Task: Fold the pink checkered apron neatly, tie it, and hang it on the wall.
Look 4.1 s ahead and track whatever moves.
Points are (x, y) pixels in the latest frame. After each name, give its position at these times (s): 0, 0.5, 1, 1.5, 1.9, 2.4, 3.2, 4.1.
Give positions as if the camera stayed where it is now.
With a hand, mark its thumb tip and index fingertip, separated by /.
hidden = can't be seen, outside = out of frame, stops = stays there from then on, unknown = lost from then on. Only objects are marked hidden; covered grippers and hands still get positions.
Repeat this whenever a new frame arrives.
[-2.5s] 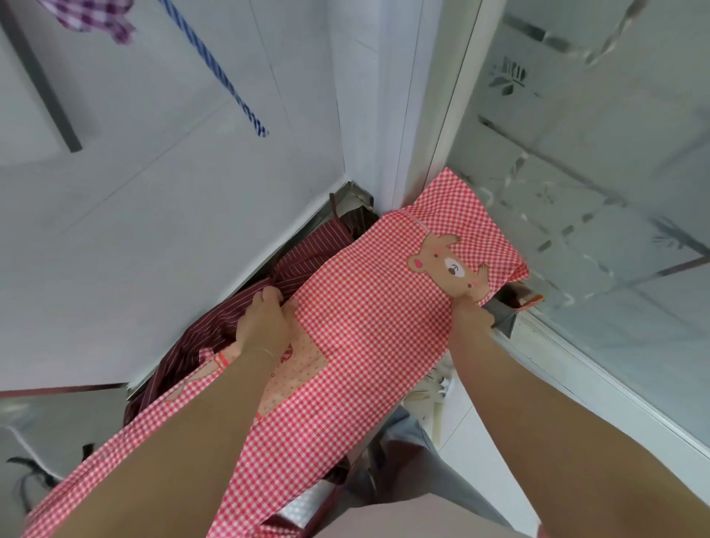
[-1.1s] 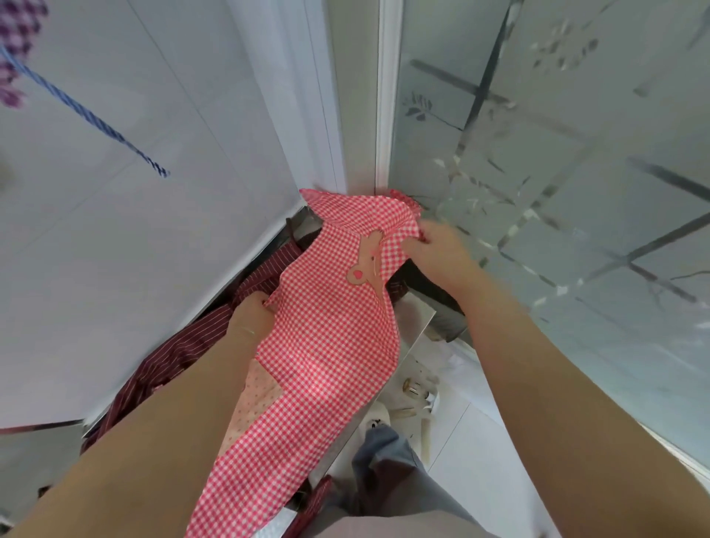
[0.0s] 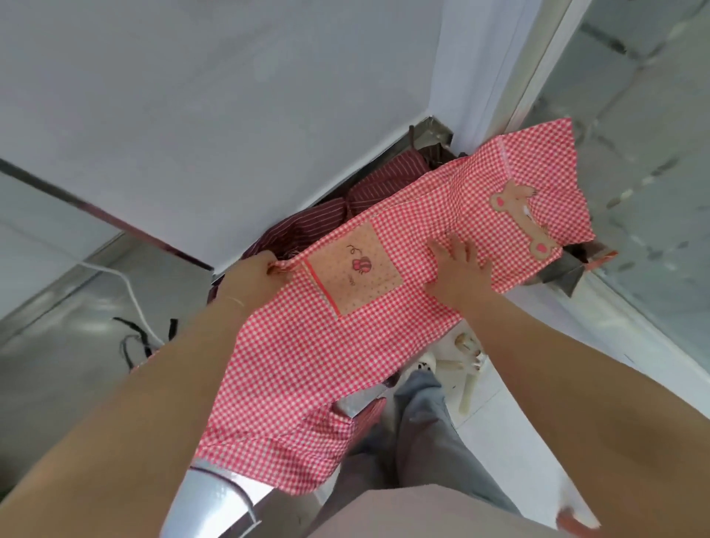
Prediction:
pink checkered apron: (372, 305) (351, 299) (332, 308) (329, 316) (323, 327) (328, 325) (312, 338) (325, 323)
left hand: (288, 271)/(275, 280) (247, 335)/(243, 337) (294, 422)/(308, 380) (290, 394)/(293, 355) (254, 405)/(245, 398) (180, 413)/(215, 408) (175, 461)/(224, 441) (257, 345)/(277, 354)
right hand: (426, 281)/(434, 238) (325, 357)/(336, 307) (325, 340)/(337, 334) (292, 439)/(305, 429) (303, 436)/(318, 442) (294, 402)/(311, 395) (277, 414)/(279, 372) (290, 404)/(309, 354)

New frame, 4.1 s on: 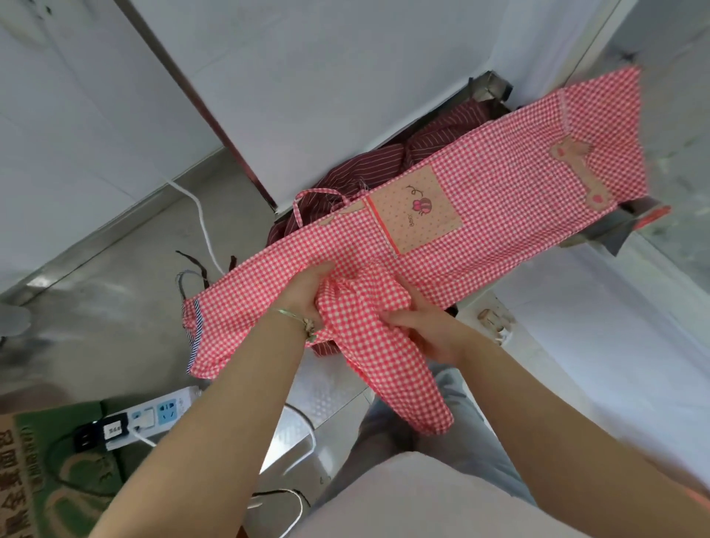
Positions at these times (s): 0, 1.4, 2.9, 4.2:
pink checkered apron: (405, 244) (429, 222) (420, 224) (395, 233)
left hand: (338, 262)/(351, 277) (409, 268)/(403, 249) (376, 317)/(373, 270) (322, 237)/(312, 258)
right hand: (376, 312)/(384, 277) (452, 217)/(455, 185) (410, 258)/(408, 262) (427, 200)/(435, 198)

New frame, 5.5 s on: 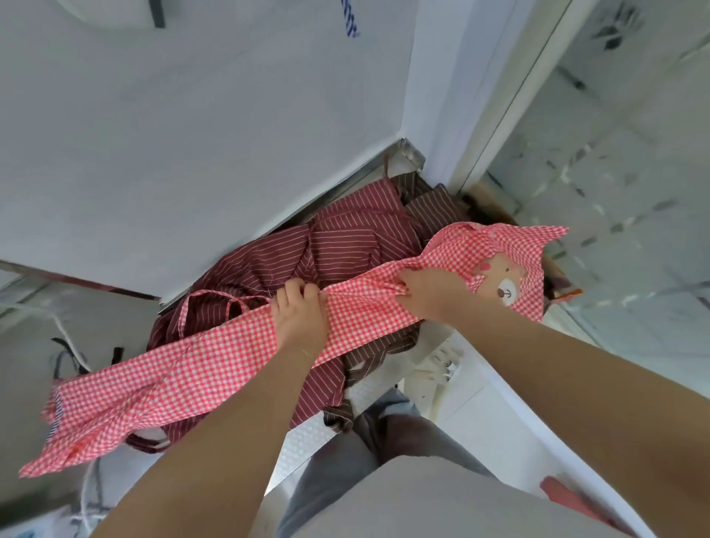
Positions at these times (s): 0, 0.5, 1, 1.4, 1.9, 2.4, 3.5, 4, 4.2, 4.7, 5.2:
pink checkered apron: (338, 316) (317, 320) (313, 313) (322, 308) (325, 306) (324, 305) (306, 326) (290, 334) (294, 331) (278, 336) (277, 338)
left hand: (320, 291)/(312, 293) (385, 299)/(374, 279) (394, 301)/(378, 264) (399, 303)/(376, 260) (403, 315)/(378, 260) (399, 314)/(379, 262) (229, 355)/(187, 338) (169, 409)/(161, 395) (159, 419)/(144, 412) (48, 445)/(65, 438) (25, 433)/(60, 432)
right hand: (395, 288)/(398, 273) (398, 279)/(404, 260) (525, 243)/(525, 249) (530, 230)/(525, 249) (524, 199)/(521, 199) (399, 281)/(388, 258) (302, 329)/(310, 290) (289, 328)/(299, 292) (288, 330)/(293, 297) stops

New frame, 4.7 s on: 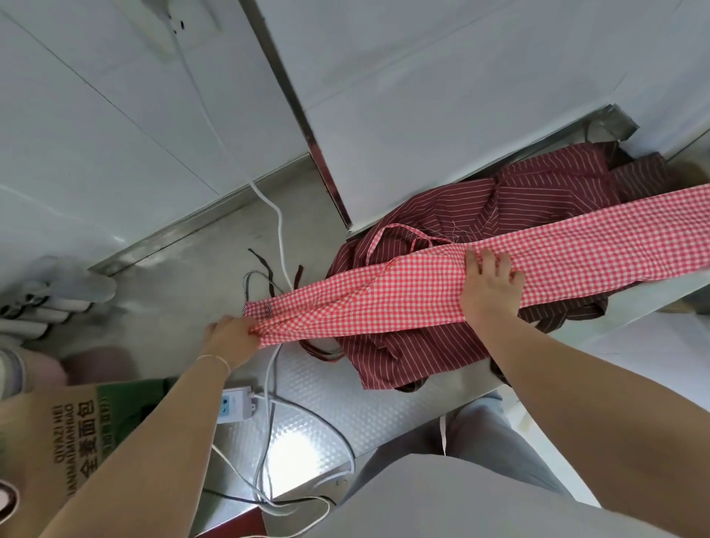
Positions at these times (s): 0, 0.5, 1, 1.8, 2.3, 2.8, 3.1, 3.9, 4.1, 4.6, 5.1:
pink checkered apron: (460, 277) (461, 279) (462, 278) (468, 276) (510, 264) (520, 253) (528, 242) (547, 257) (522, 262) (510, 287) (468, 275)
left hand: (251, 332)/(257, 332) (244, 314)/(255, 325) (324, 306)/(326, 301) (420, 296)/(425, 275) (503, 288)/(507, 255) (610, 261)/(612, 222) (625, 261)/(619, 221) (667, 144)/(619, 214) (670, 192)/(606, 220) (600, 234)/(588, 199) (549, 272)/(537, 245)
right hand: (468, 280)/(472, 245) (468, 277)/(473, 246) (467, 277)/(474, 246) (465, 280)/(470, 246) (559, 271)/(568, 244) (683, 256)/(684, 268) (707, 234)/(699, 241) (615, 261)/(598, 257) (577, 294)/(572, 276) (575, 298)/(563, 271) (585, 289)/(578, 259)

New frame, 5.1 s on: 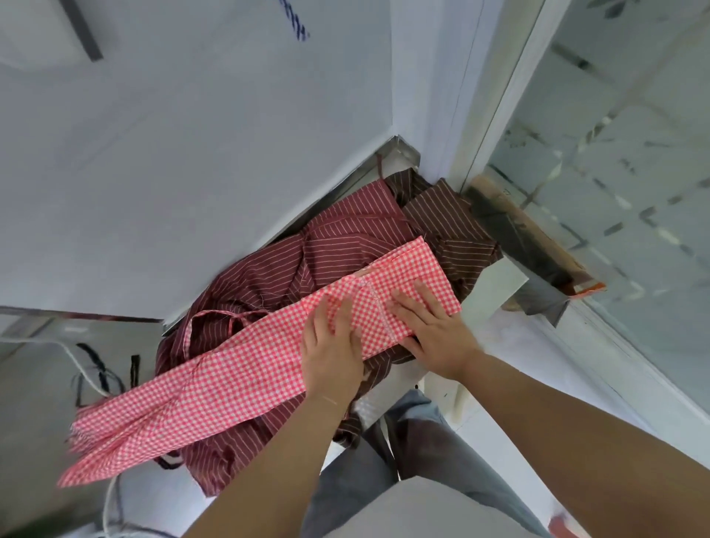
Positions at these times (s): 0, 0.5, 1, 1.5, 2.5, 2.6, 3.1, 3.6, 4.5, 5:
pink checkered apron: (277, 355) (276, 356) (274, 363) (279, 361) (271, 362) (271, 362) (265, 362) (241, 371) (245, 378) (265, 358)
left hand: (356, 329)/(343, 301) (384, 320)/(361, 296) (327, 319)/(317, 285) (350, 337)/(352, 306) (367, 333)/(328, 298) (363, 336)/(329, 300) (311, 356)/(310, 330) (230, 358)/(245, 342) (252, 370)/(251, 337) (290, 382)/(291, 342)
right hand: (396, 335)/(393, 300) (395, 337)/(393, 303) (395, 340)/(390, 301) (397, 339)/(390, 303) (374, 317)/(390, 315) (360, 328)/(370, 320) (348, 332)/(342, 328) (316, 368)/(299, 337) (320, 366)/(343, 356) (329, 347)/(325, 341)

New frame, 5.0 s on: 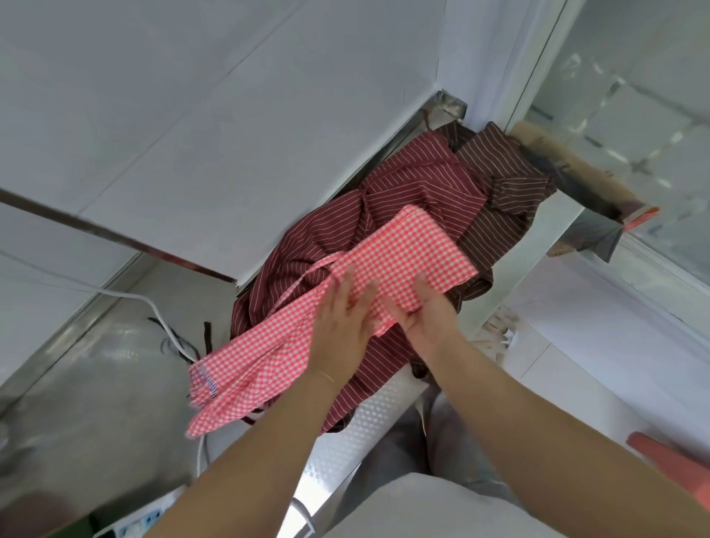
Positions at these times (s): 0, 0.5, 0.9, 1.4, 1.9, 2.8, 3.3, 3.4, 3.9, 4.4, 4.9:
pink checkered apron: (349, 294) (359, 276) (342, 307) (335, 314) (364, 306) (327, 312) (325, 314) (322, 313) (308, 336) (330, 312) (328, 311)
left hand: (375, 315)/(373, 278) (388, 314)/(386, 283) (346, 342)/(339, 325) (319, 325)/(302, 286) (386, 240)/(370, 250) (366, 328)/(355, 295) (366, 341)/(352, 307) (372, 339)/(353, 299) (363, 319)/(355, 308) (394, 319)/(373, 279) (386, 307)/(365, 292)
right hand: (412, 277)/(404, 275) (409, 271)/(410, 243) (375, 324)/(363, 286) (356, 339)/(360, 297) (355, 346)/(354, 296) (358, 343)/(364, 293) (366, 267)/(399, 261) (356, 269)/(375, 260) (333, 290)/(322, 289) (388, 262)/(390, 253) (378, 282)/(365, 280)

